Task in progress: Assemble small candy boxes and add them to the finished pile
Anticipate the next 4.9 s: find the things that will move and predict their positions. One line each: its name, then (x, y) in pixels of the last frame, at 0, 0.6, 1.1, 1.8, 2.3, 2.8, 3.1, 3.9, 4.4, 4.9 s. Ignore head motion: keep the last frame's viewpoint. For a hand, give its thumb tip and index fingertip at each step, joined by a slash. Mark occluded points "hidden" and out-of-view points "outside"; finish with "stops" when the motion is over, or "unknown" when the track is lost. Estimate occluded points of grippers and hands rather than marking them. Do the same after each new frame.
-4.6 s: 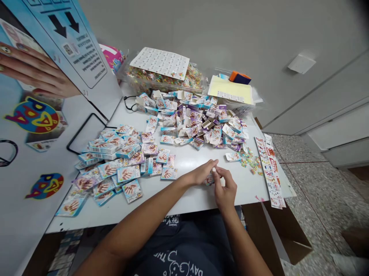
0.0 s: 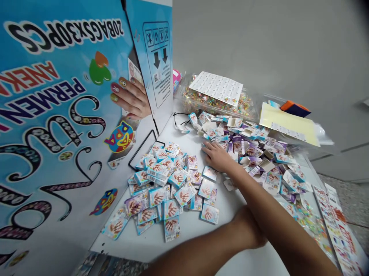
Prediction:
colorful nail sticker strip: hidden hidden hidden hidden (342, 245) outside outside (302, 260) (293, 254) (337, 252)
left hand: (275, 228)/(282, 212) (273, 229)/(276, 208) (273, 234)/(274, 209) (280, 237)/(272, 243) (279, 230)/(268, 240) (283, 238)/(273, 245) outside (295, 267)/(291, 271) (282, 243)/(278, 233) (229, 197)/(237, 186)
right hand: (206, 156)/(202, 151) (211, 175)/(206, 167) (224, 181)/(221, 181) outside (348, 242)/(337, 225) outside outside (305, 262)/(292, 249) (297, 268)/(291, 247) (324, 251)/(317, 241)

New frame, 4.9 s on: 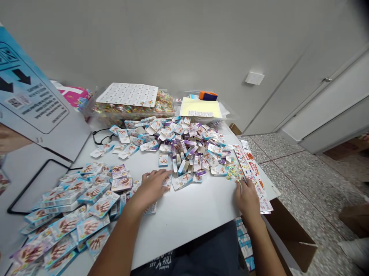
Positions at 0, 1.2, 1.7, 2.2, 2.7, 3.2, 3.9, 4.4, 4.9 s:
small blue and white candy box: (167, 182) (200, 200) (203, 201) (201, 205) (198, 205) (199, 206) (198, 206) (147, 217) (134, 212)
colorful nail sticker strip: (244, 181) (216, 195) hidden hidden hidden hidden hidden hidden hidden
left hand: (165, 186)/(172, 173) (206, 203)/(209, 201) (212, 206)/(213, 201) (204, 194)/(208, 196) (199, 184)/(204, 196) (200, 187)/(204, 194) (201, 196)/(202, 195) (202, 194)/(202, 190) (205, 199)/(205, 193)
right hand: (239, 185)/(236, 181) (212, 191)/(212, 184) (210, 200)/(204, 189) (207, 201)/(203, 193) (204, 201)/(202, 195) (202, 195)/(202, 196) (200, 203)/(198, 202) (148, 213)/(146, 207) (207, 195)/(207, 184)

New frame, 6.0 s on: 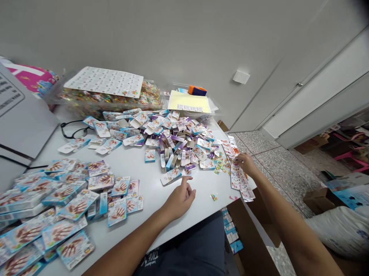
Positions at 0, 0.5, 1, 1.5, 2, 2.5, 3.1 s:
colorful nail sticker strip: (236, 170) (210, 203) (192, 201) (202, 201) (204, 194) (201, 195) (218, 198)
left hand: (195, 190)/(194, 180) (199, 200)/(206, 191) (195, 183)/(197, 188) (206, 203)/(200, 200) (203, 197)/(200, 194) (199, 197)/(190, 193) (169, 180)/(172, 175)
right hand: (236, 160)/(234, 162) (222, 183)/(219, 180) (192, 203)/(191, 188) (208, 187)/(205, 189) (208, 190)/(209, 188) (202, 198)/(198, 192) (209, 201)/(212, 194)

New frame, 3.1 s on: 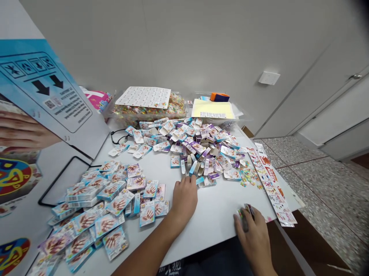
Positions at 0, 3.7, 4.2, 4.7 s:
small blue and white candy box: (193, 181) (211, 213) (214, 215) (211, 214)
right hand: (235, 216)/(238, 209) (215, 211)/(214, 205) (215, 204)/(215, 203) (213, 210)/(213, 208)

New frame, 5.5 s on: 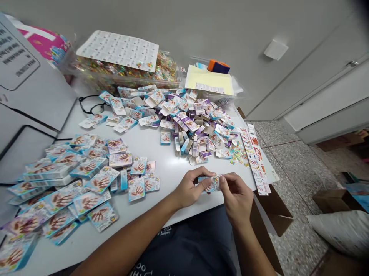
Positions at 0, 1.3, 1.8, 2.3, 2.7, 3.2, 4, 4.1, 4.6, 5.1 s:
small blue and white candy box: (210, 183) (126, 161) stops
colorful nail sticker strip: hidden hidden (254, 153) (257, 162) (277, 156) (220, 194) (208, 183) (208, 186) (208, 183) (239, 173)
left hand: (214, 180)/(214, 178) (213, 183)/(212, 183) (211, 183)/(204, 189) (213, 180)/(204, 186) (216, 182)/(209, 187) (225, 189)/(222, 194) (213, 177)/(212, 181) (211, 177)/(211, 184) (213, 183)/(210, 180) (209, 175)/(210, 163)
right hand: (221, 178)/(220, 179) (145, 191)/(147, 175) (252, 165)/(252, 163) (269, 140)/(265, 140) (294, 156)/(298, 160) (233, 189)/(231, 178) (205, 184)/(204, 190) (207, 183)/(207, 190) (213, 187)/(208, 179) (242, 175)/(235, 172)

